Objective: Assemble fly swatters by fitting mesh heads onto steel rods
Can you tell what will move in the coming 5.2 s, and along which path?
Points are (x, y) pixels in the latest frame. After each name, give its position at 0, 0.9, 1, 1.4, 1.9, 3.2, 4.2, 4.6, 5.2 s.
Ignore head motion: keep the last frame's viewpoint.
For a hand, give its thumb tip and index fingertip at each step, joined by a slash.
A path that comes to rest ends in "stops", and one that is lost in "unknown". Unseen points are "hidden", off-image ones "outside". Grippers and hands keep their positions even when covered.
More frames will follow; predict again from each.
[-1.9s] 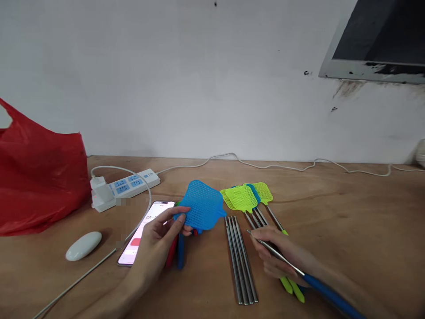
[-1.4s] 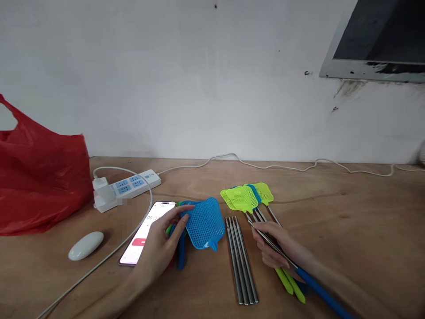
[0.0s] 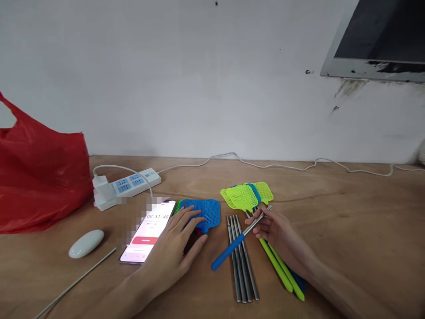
blue handle grip: (228, 252) (218, 244) (220, 245) (203, 250) (189, 257) hidden (186, 235) stops
telescopic steel rod: (256, 221) (252, 222) (254, 221) (265, 221) (259, 230) (241, 231) (234, 234) (228, 235) (230, 242)
left hand: (204, 237)/(208, 223) (205, 244)/(203, 265) (207, 247)/(205, 266) (204, 250)/(192, 266) (198, 248)/(192, 253) (208, 253)/(207, 257) (202, 246)/(200, 266) (204, 249)/(201, 263) (211, 259)/(205, 275)
right hand: (259, 207)/(256, 218) (262, 211)/(256, 219) (265, 209)/(260, 217) (278, 199)/(276, 207) (273, 202)/(269, 212) (263, 208)/(256, 216) (262, 215)/(260, 219) (257, 218)/(253, 218) (256, 222)/(255, 225)

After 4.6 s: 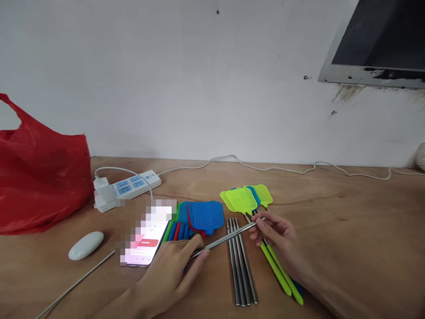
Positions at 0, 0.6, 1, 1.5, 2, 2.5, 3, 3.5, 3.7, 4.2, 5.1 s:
telescopic steel rod: (227, 237) (229, 245) (231, 246) (232, 248) (222, 263) (222, 263) (227, 245) (225, 237) (224, 237) (219, 246) (277, 252)
left hand: (204, 251)/(200, 266) (210, 261)/(204, 278) (212, 263)/(205, 279) (213, 268)/(207, 284) (219, 268)/(212, 283) (223, 264)/(213, 289) (214, 252)/(211, 278) (208, 250)/(203, 269) (208, 248)/(201, 273) (211, 252)/(204, 275) (208, 261)/(216, 270)
right hand: (256, 221)/(252, 220) (255, 224)/(253, 228) (257, 223)/(256, 229) (258, 223)/(257, 231) (244, 246)/(242, 244) (246, 241)/(245, 244) (266, 213)/(264, 212) (265, 210)/(261, 205) (265, 212)/(257, 205) (255, 233)/(241, 223) (266, 203)/(262, 208)

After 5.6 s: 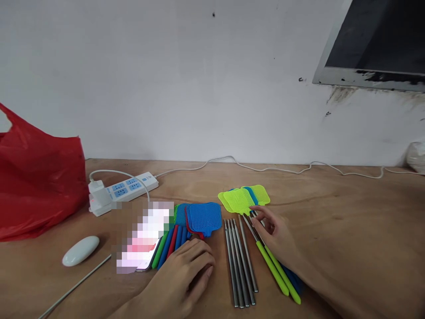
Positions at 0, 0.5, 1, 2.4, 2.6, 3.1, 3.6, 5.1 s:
telescopic steel rod: (248, 254) (248, 254) (246, 261) stops
lime green mesh swatter head: (239, 200) (239, 200) (239, 200) (236, 192) (223, 209) (214, 234) (209, 236) (197, 215)
lime green handle grip: (284, 276) (284, 276) (284, 276) (312, 286) (318, 291) (318, 304) (318, 311) (306, 288)
telescopic steel rod: (255, 226) (255, 226) (255, 226) (268, 234) (266, 248) (270, 274) (267, 274) (272, 238)
left hand: (210, 268)/(219, 275) (212, 279)/(225, 277) (213, 285)/(236, 263) (210, 273)/(227, 277) (197, 247)/(204, 233) (202, 233)/(199, 245) (197, 226)/(195, 242) (190, 222)/(195, 217)
right hand: (253, 218)/(249, 211) (250, 228)/(243, 229) (255, 242)/(233, 233) (254, 215)/(249, 226) (247, 229)/(248, 246) (242, 256)/(255, 279) (237, 261)/(257, 277) (251, 219)/(239, 223)

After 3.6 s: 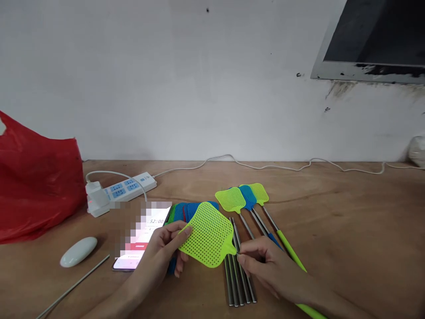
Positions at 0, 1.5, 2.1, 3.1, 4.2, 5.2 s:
lime green mesh swatter head: (206, 235) (194, 215) (198, 213) stops
lime green handle grip: (311, 311) (300, 287) (289, 288) (210, 254) (187, 245) (185, 247)
telescopic steel rod: (260, 274) (267, 236) (268, 235) (247, 229) (255, 233) (248, 237)
left hand: (194, 226)/(192, 241) (186, 222)/(192, 217) (195, 239)/(202, 223) (210, 262)/(205, 268) (187, 255)/(193, 257) (197, 249)/(197, 258)
right hand: (234, 259)/(254, 275) (248, 217)/(236, 222) (255, 212)/(247, 235) (246, 227)/(241, 232) (260, 209)/(260, 221) (262, 207)/(255, 219)

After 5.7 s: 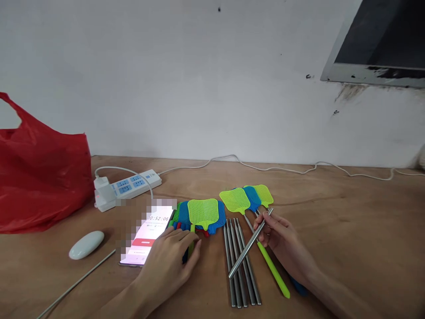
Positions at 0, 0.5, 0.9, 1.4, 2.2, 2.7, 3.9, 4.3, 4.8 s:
telescopic steel rod: (251, 244) (252, 245) (244, 241) (233, 241) (236, 236) (236, 239) (229, 257) (234, 263) (238, 263)
left hand: (198, 241)/(198, 249) (198, 241)/(198, 247) (206, 251)/(208, 259) (207, 257)/(200, 275) (205, 261)/(198, 284) (210, 255)/(204, 269) (198, 267)/(193, 288) (210, 269)/(201, 287) (195, 271)/(197, 289)
right hand: (265, 213)/(258, 225) (265, 211)/(260, 222) (263, 215)/(258, 223) (253, 225)/(250, 226) (269, 207)/(267, 211) (251, 228)/(252, 231) (247, 251)/(255, 268) (241, 265)/(243, 267) (243, 258)/(254, 273)

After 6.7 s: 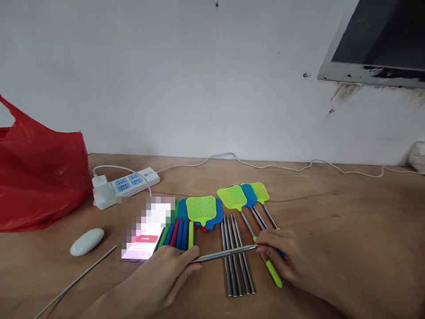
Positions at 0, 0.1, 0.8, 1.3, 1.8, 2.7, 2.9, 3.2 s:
telescopic steel rod: (229, 253) (228, 258) (248, 236) (255, 248) (256, 257) (249, 254) stops
left hand: (200, 265)/(191, 279) (204, 267)/(195, 280) (221, 265)/(218, 270) (221, 266)/(226, 265) (220, 268)/(229, 261) (218, 268)/(229, 263) (219, 267)/(230, 260) (219, 268)/(231, 257)
right hand: (258, 248)/(259, 260) (253, 252)/(256, 267) (259, 197)/(258, 207) (243, 209)/(241, 208) (241, 221)/(236, 217) (245, 232)/(242, 233) (244, 231)/(242, 233) (246, 227)/(243, 226)

